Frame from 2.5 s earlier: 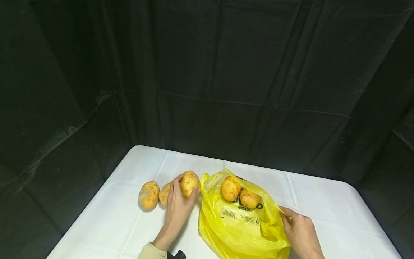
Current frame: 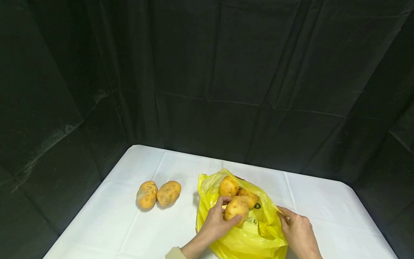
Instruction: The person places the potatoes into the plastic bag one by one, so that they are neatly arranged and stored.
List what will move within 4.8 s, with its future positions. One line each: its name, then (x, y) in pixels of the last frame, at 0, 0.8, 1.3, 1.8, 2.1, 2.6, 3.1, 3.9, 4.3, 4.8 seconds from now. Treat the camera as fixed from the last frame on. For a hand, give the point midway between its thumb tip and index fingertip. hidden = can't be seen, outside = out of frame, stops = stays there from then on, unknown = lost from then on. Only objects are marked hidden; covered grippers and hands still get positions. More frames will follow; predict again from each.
yellow potato: (237, 211) (251, 220) (252, 221) stops
left hand: (244, 203) (256, 212) (258, 213) (258, 216) (258, 215) (257, 214) (254, 210) (238, 200) (230, 198) (214, 190)

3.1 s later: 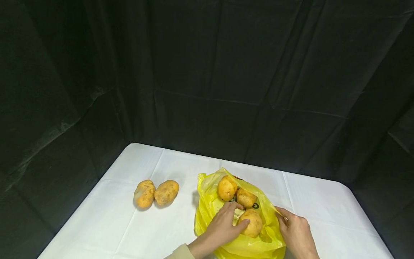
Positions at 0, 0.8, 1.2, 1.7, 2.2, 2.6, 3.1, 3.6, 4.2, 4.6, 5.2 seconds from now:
brownish yellow potato: (166, 193) (166, 193) (166, 193) (166, 193) (166, 193) (166, 193) (166, 193) (170, 192) (173, 193) (173, 194) (184, 194)
left hand: (252, 210) (237, 199) (228, 198) (213, 190) (201, 189) (191, 186) (183, 184) (180, 183) (182, 186) (182, 187) (191, 185)

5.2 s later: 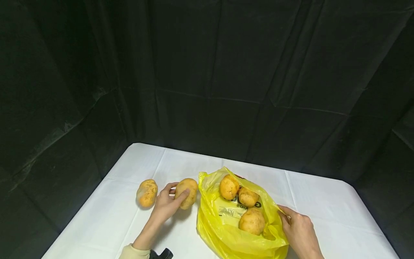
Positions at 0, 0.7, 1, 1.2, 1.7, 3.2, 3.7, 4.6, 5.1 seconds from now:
brownish yellow potato: (186, 194) (205, 197) (210, 200) (214, 201) (220, 203) (232, 211) (235, 215) stops
left hand: (193, 184) (210, 186) (215, 189) (219, 191) (225, 194) (237, 201) stops

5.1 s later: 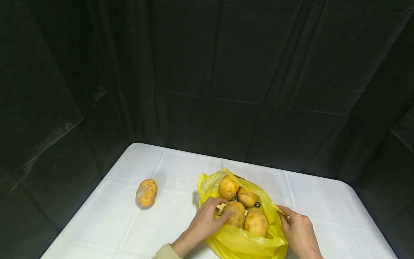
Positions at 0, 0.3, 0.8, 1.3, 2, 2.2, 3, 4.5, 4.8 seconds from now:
left hand: (236, 203) (232, 203) (221, 198) (209, 195) (195, 194) (190, 194) (171, 189) (154, 186) (157, 187)

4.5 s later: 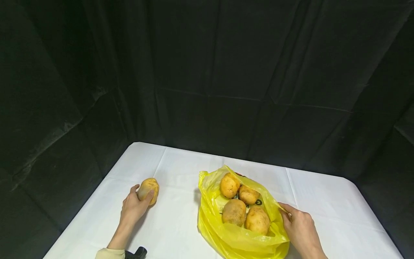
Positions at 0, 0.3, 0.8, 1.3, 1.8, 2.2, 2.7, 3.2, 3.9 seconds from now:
yellow potato with a gray patch: (148, 191) (150, 191) (151, 192) (162, 191) (175, 196) (182, 199) (194, 198) (207, 196) (216, 196)
left hand: (155, 185) (158, 185) (160, 185) (170, 185) (183, 189) (191, 192) (202, 190) (215, 189) (222, 189)

